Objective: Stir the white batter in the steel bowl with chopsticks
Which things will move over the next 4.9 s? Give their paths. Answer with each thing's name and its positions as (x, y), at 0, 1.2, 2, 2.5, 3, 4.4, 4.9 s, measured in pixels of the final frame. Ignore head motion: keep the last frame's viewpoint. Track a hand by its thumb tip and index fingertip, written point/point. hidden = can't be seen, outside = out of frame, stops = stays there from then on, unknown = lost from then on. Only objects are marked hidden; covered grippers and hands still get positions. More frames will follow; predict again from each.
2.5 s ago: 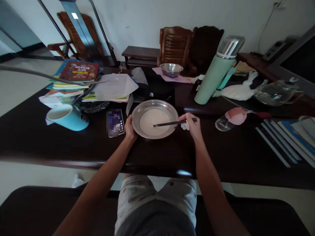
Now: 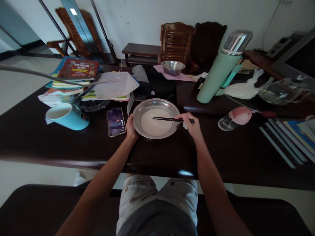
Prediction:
pair of black chopsticks: (174, 119) (173, 124) (181, 121) (180, 122) (179, 122) (181, 119) (182, 122)
right hand: (183, 114)/(177, 120) (183, 115)/(176, 122) (192, 110)/(183, 116) (191, 109)/(180, 118) (188, 109)/(179, 117) (192, 106)/(185, 113) (194, 112)/(184, 122)

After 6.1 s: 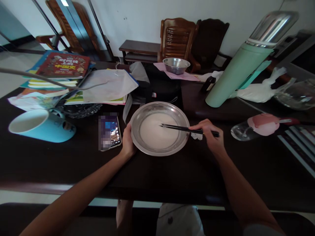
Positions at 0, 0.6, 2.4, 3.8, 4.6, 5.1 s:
pair of black chopsticks: (190, 130) (195, 136) (186, 132) (193, 131) (193, 138) (194, 133)
right hand: (202, 125)/(191, 130) (213, 124)/(197, 134) (197, 129)/(187, 131) (208, 125)/(193, 132) (212, 126)/(195, 137) (210, 125)/(194, 133)

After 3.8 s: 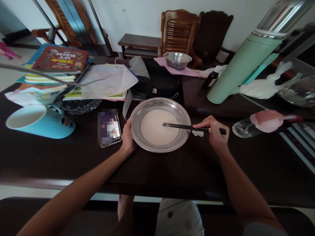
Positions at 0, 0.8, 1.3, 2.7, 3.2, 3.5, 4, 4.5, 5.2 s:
pair of black chopsticks: (194, 128) (194, 135) (195, 129) (197, 131) (191, 128) (187, 135) (198, 129) (185, 127) (194, 129)
right hand: (210, 121)/(194, 128) (214, 122)/(196, 134) (212, 121)/(195, 129) (219, 121)/(199, 132) (205, 124)/(191, 128) (205, 127)/(189, 134) (220, 120)/(199, 130) (199, 128)/(186, 129) (213, 120)/(201, 135)

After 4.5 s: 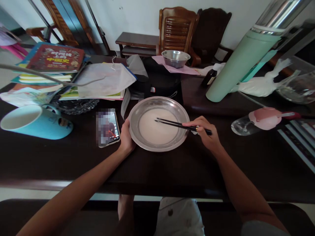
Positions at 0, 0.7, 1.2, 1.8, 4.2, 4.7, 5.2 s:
pair of black chopsticks: (184, 126) (193, 127) (183, 129) (186, 129) (192, 134) (196, 130) (192, 127)
right hand: (198, 126)/(185, 127) (211, 118)/(200, 133) (189, 131)/(192, 132) (199, 124)/(197, 132) (205, 122)/(197, 136) (211, 120)/(200, 133) (202, 121)/(194, 132)

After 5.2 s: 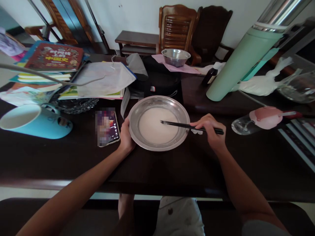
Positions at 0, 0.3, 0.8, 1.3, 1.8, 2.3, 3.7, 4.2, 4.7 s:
pair of black chopsticks: (192, 127) (180, 132) (182, 133) (193, 132) (195, 130) (191, 129) (180, 130) (181, 129) (178, 131)
right hand: (203, 120)/(194, 131) (188, 130)/(184, 136) (194, 129)/(187, 136) (207, 122)/(195, 135) (207, 122)/(195, 134) (202, 123)/(192, 133) (189, 130)/(184, 136) (189, 130)/(184, 135) (185, 132)/(181, 137)

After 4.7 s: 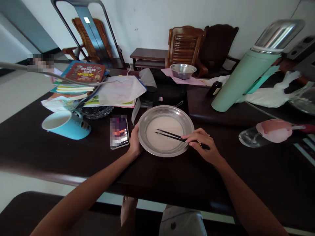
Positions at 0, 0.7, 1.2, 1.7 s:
pair of black chopsticks: (183, 139) (194, 138) stops
right hand: (189, 140)/(185, 144) (204, 132)/(194, 142) stops

